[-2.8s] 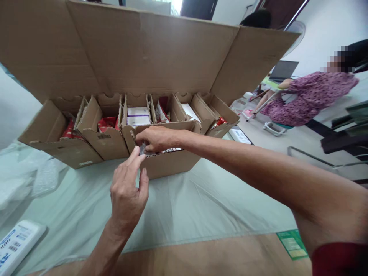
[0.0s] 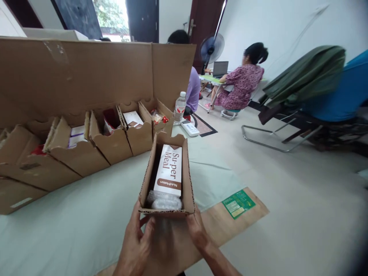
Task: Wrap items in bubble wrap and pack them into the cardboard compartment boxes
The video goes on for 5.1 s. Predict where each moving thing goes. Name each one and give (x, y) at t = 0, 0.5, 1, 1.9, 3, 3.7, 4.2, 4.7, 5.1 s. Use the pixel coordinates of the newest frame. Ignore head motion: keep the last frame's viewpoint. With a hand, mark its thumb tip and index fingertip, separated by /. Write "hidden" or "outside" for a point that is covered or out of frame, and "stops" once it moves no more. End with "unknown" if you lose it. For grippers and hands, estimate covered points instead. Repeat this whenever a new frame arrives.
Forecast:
cardboard box with Su-per Meal carton: (168, 175) (199, 146) (191, 132) hidden (169, 121) (169, 121) (169, 121) (176, 119) (178, 119)
cardboard box with red and clear snack bag: (158, 120) (158, 120) (158, 120) (158, 120) (176, 228) (102, 173) (78, 171) stops
rolled bubble wrap wad: (165, 202) (207, 152) (195, 133) hidden hidden hidden hidden hidden hidden
left hand: (152, 214)/(145, 196) (201, 185)/(187, 161) (194, 162)/(183, 143) (172, 183)/(174, 171) (136, 218)/(132, 187) (88, 197)/(79, 188) (85, 203)/(56, 194) (74, 215)/(46, 211) (73, 214)/(44, 212)
right hand: (185, 207)/(182, 183) (223, 157)/(208, 150) (210, 135)/(198, 134) unknown

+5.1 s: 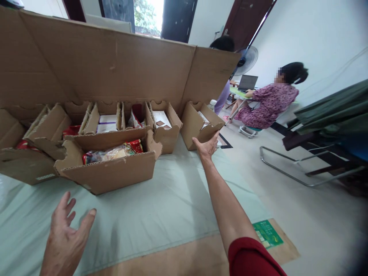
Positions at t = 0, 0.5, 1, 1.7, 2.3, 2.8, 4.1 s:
cardboard box with red and clear snack bag: (109, 163) (109, 163) (112, 159) (128, 151) stops
left hand: (94, 203)/(66, 192) (100, 190)/(73, 175) (102, 181)/(89, 172) (97, 233)/(98, 207) (108, 238)/(107, 216) (104, 237)/(106, 220) (37, 245)/(48, 216)
right hand: (192, 138)/(216, 130) (187, 136)/(187, 132) (166, 126)/(162, 132) (159, 183)/(160, 191) outside outside outside

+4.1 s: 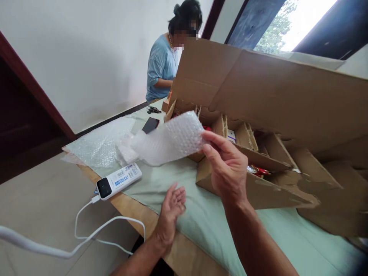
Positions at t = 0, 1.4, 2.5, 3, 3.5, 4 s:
cardboard box with red and clear snack bag: (262, 180) (256, 187) (260, 189) stops
large bubble wrap sheet: (170, 140) (244, 243) (252, 255) (250, 258) outside (230, 254)
left hand: (182, 205)/(179, 185) (233, 196)/(220, 172) (228, 242)/(231, 241) (236, 270)/(241, 260) (221, 232)/(220, 234) (195, 202)/(191, 194)
right hand: (204, 144)/(204, 134) (265, 212)/(258, 203) (281, 271)/(274, 257) (273, 275)/(262, 273) outside (283, 261)/(278, 255)

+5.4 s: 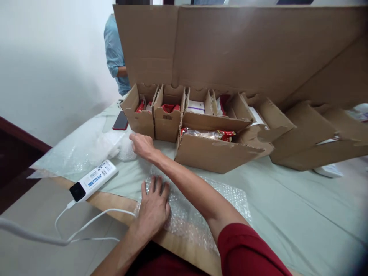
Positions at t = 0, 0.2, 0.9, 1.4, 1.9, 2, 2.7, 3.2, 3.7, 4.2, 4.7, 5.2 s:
large bubble wrap sheet: (193, 215) (191, 213) (198, 230) (167, 197) (136, 165) stops
small bubble wrap sheet: (125, 147) (126, 146) (187, 204) (276, 216) (231, 208) (211, 214) (209, 213) (219, 214) (218, 232) (208, 225) (215, 218) (223, 221)
left hand: (162, 200)/(167, 183) (163, 201)/(167, 184) (153, 187)/(152, 174) unknown
right hand: (135, 144)/(130, 140) (128, 142)/(125, 139) (221, 201)/(220, 205) (313, 235)/(299, 229) (278, 243)/(250, 231) (261, 246)/(236, 234) (288, 235)/(275, 223) (296, 259)/(277, 250) (265, 255)/(249, 241) (237, 244)/(224, 229) outside/(256, 262) (282, 250)/(271, 249)

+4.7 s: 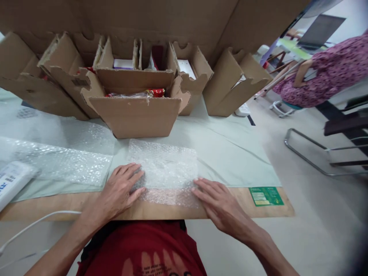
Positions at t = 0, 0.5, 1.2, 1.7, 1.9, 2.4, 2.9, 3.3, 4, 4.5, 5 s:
small bubble wrap sheet: (163, 172) (167, 172) (164, 168) (173, 187) (170, 195) (157, 175) (149, 174) (152, 173) (148, 175) (230, 14) (161, 102)
left hand: (141, 184)/(144, 172) (133, 182)/(135, 171) (133, 164)/(132, 153) (162, 202)/(173, 188) (172, 226)/(175, 207) (151, 189)/(152, 187) (150, 202)/(152, 190) (141, 177)/(145, 173) (147, 173)/(146, 168) (114, 111)/(112, 91) (116, 122)/(125, 117)
right hand: (205, 197)/(189, 190) (202, 175)/(198, 177) (192, 162)/(194, 164) (200, 198)/(202, 184) (190, 212)/(195, 188) (177, 188)/(170, 180) (167, 190)/(156, 189) (163, 181)/(157, 175) (152, 184)/(153, 153) (212, 38)/(222, 16) (171, 97)/(169, 100)

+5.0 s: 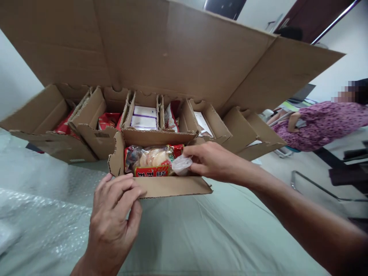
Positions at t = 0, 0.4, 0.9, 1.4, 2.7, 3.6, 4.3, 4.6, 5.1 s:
cardboard box with red and clear snack bag: (158, 165) (159, 163) (158, 163) (126, 180) (276, 213) (253, 176) (233, 139) stops
cardboard box with white and brown carton: (208, 123) (208, 123) (208, 123) (208, 123) (208, 123) (208, 123) (208, 123) (202, 136) (268, 247)
left hand: (133, 195)/(145, 192) (136, 190)/(146, 185) (137, 173)/(126, 151) (93, 209)/(77, 174) (246, 233)/(228, 192) (242, 202)/(232, 170) (217, 261)/(221, 238) (191, 275)/(198, 259) (174, 252)/(169, 213)
right hand: (192, 161)/(191, 166) (184, 161)/(183, 166) (194, 180)/(192, 165) (206, 222)/(206, 201) (309, 251)/(353, 243) (253, 212)/(304, 205) (229, 163)/(237, 154) (209, 149)/(207, 137) outside

